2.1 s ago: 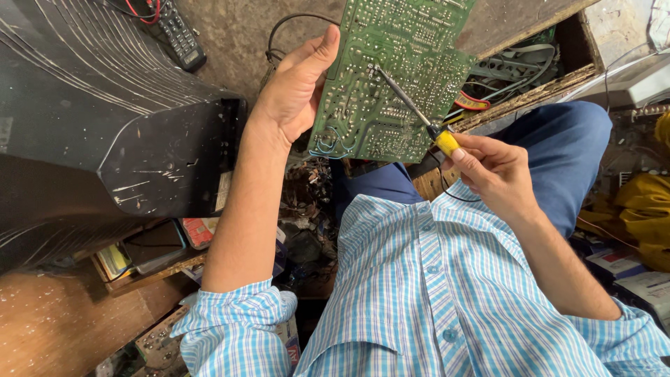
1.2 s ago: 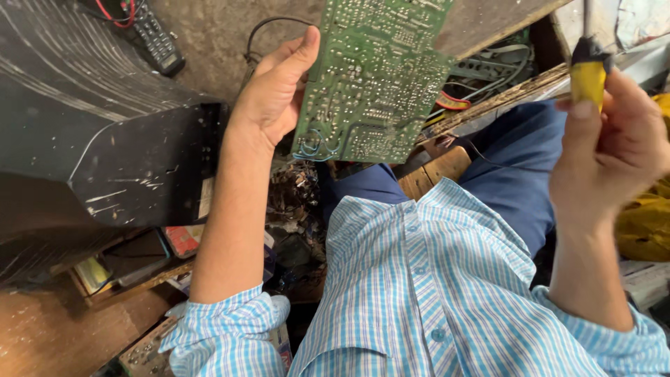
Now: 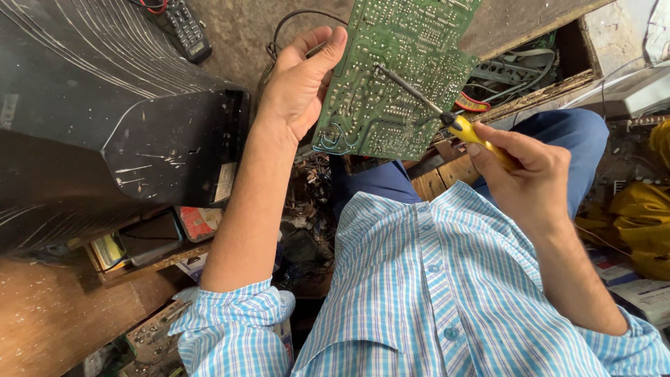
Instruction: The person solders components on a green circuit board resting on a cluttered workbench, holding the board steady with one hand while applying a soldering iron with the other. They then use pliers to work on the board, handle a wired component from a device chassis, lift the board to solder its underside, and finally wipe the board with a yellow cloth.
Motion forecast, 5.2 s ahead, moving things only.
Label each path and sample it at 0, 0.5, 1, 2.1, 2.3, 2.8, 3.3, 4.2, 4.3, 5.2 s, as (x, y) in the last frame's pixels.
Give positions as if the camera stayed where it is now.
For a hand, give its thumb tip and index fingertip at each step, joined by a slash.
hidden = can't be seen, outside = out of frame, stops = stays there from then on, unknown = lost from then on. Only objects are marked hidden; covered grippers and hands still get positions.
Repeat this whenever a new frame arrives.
yellow-handled soldering iron: (451, 121) (442, 128) (445, 126) (436, 137) (436, 135) (441, 134) (445, 138) (455, 130) (462, 122) (463, 121)
left hand: (335, 36)/(336, 31) (338, 37)/(336, 29) (334, 34)/(340, 33) (335, 34)/(339, 29) (336, 35)/(340, 30) (341, 32)/(362, 44) (339, 30)/(363, 44) (341, 29)/(364, 42) (341, 25)/(364, 37) (342, 17)/(364, 29)
right hand: (475, 147)/(479, 127) (466, 147)/(458, 133) (467, 150)/(467, 131) (460, 155)/(452, 142) (457, 156)/(452, 141) (465, 156)/(458, 140) (469, 160)/(464, 143) (477, 158)/(480, 139) (483, 154)/(485, 135) (481, 149)/(485, 134)

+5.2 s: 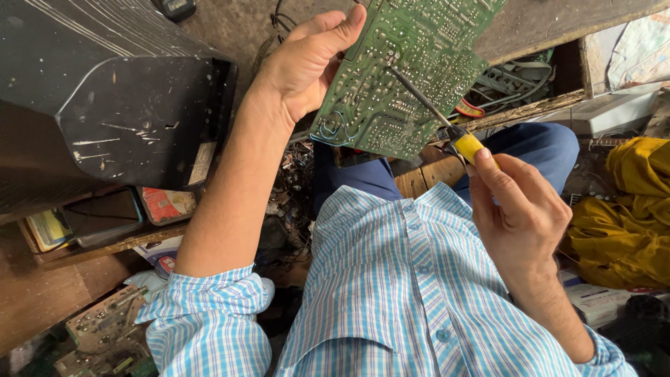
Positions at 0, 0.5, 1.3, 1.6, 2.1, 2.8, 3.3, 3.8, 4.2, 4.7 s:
yellow-handled soldering iron: (459, 136) (459, 135) (474, 131) (463, 130) (462, 129) (463, 129) (466, 130) (460, 128) stops
right hand: (471, 165)/(478, 152) (474, 167)/(481, 149) (487, 165)/(496, 149) (479, 163)/(488, 145) (476, 160)/(485, 144) (476, 161)/(483, 142) (482, 163)/(490, 145) (477, 161)/(484, 145) (476, 159)/(484, 142) (475, 158)/(483, 137)

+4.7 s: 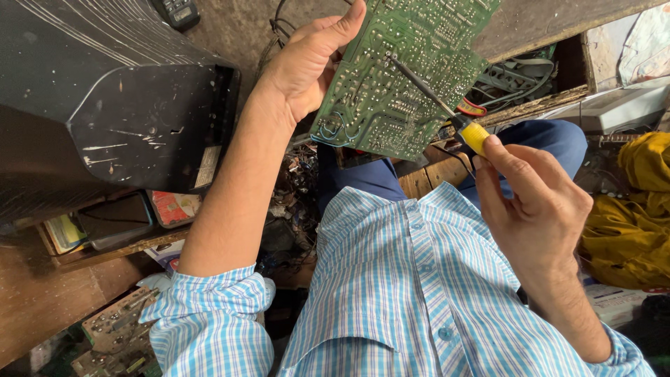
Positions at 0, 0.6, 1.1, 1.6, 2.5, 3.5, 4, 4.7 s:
yellow-handled soldering iron: (464, 125) (465, 126) (460, 129) (458, 126) (459, 127) (460, 127) (464, 126) (574, 96)
left hand: (353, 7)/(372, 34) (354, 5)/(375, 31) (354, 6)/(379, 28) (355, 1)/(378, 26) (356, 1)/(376, 26) outside/(380, 31) (356, 3)/(377, 24) (350, 22)/(349, 33)
right hand: (481, 157)/(488, 136) (483, 161)/(490, 143) (477, 160)/(485, 144) (475, 157)/(481, 141) (477, 160)/(483, 137) (476, 161)/(482, 139) (485, 161)/(494, 140) (580, 128)/(595, 118)

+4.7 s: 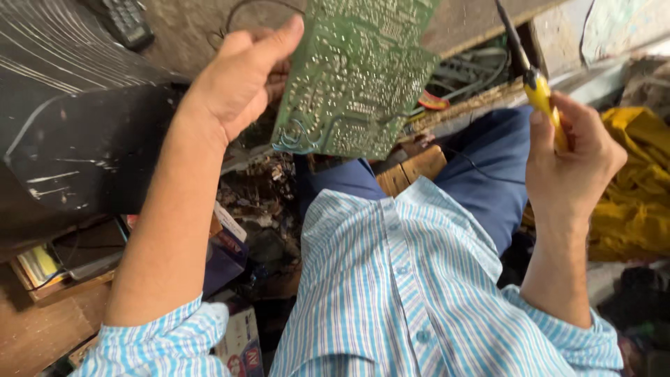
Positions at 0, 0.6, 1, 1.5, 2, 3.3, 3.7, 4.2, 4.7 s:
green circuit board: (356, 63) (376, 51) (376, 51) (376, 51) (376, 51) (378, 44) (376, 39) (372, 37) (367, 37)
yellow-handled soldering iron: (533, 81) (568, 74) (569, 18) (664, 36) (632, 46) (453, 98) (438, 84) (440, 103) (417, 83)
left hand: (296, 25)/(302, 37) (190, 22)/(219, 17) (425, 89)/(400, 49) unknown
right hand: (542, 111)/(555, 101) (570, 108)/(586, 91) (587, 52)/(597, 29) (664, 81)/outside (626, 110)/(655, 72) (475, 123)/(486, 104) (462, 115)/(474, 95) (461, 130)/(473, 112) (439, 113)/(449, 93)

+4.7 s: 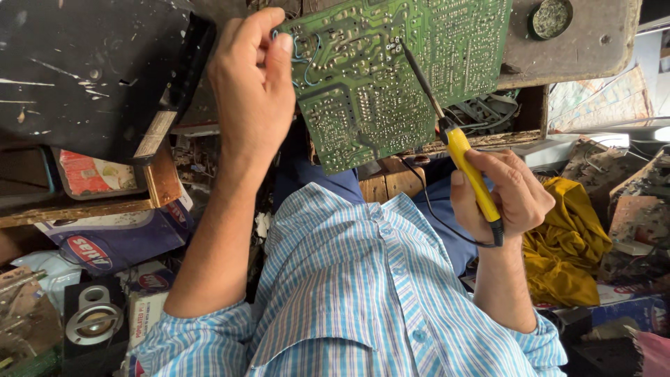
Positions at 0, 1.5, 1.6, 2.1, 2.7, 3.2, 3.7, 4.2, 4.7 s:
green circuit board: (400, 63) (400, 61) (399, 60) (398, 60) (397, 59) (397, 63) (376, 75) (381, 77) (387, 67)
yellow-handled soldering iron: (450, 130) (444, 129) (445, 127) (446, 131) (445, 129) (469, 134) (566, 102) (596, 115) (433, 139)
left hand: (290, 39)/(280, 14) (332, 102)/(273, 9) (332, 102)/(273, 8) (331, 103)/(272, 5) (329, 101)/(272, 7) (328, 106)/(269, 7) (321, 111)/(261, 5) (319, 112)/(263, 11) (322, 108)/(263, 6)
right hand: (462, 165)/(478, 150) (458, 160)/(473, 146) (460, 160)/(474, 146) (459, 162)/(473, 149) (459, 162)/(472, 148) (482, 167)/(495, 158) (576, 121)/(576, 118) (600, 159)/(606, 149) (447, 171)/(462, 158)

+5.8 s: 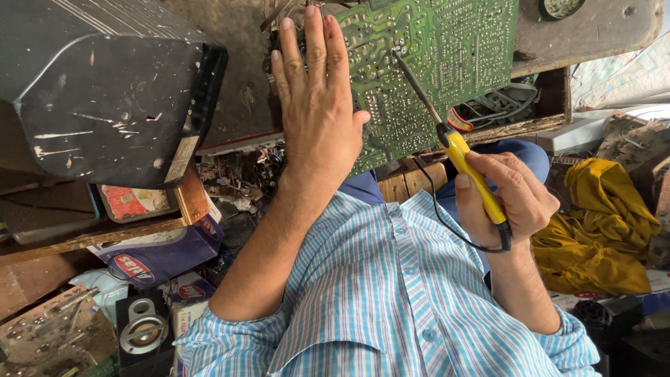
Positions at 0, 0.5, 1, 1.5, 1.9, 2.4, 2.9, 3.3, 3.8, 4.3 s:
yellow-handled soldering iron: (448, 136) (449, 134) (449, 134) (449, 134) (448, 133) (449, 134) (443, 139) outside (635, 83) (639, 160)
right hand: (466, 166)/(478, 152) (467, 164)/(479, 151) (468, 165)/(480, 153) (468, 165)/(481, 153) (466, 165)/(477, 153) (462, 169)/(473, 155) (458, 172)/(461, 161) (667, 122)/(657, 110) (650, 130)/(652, 123) (610, 170)/(624, 162)

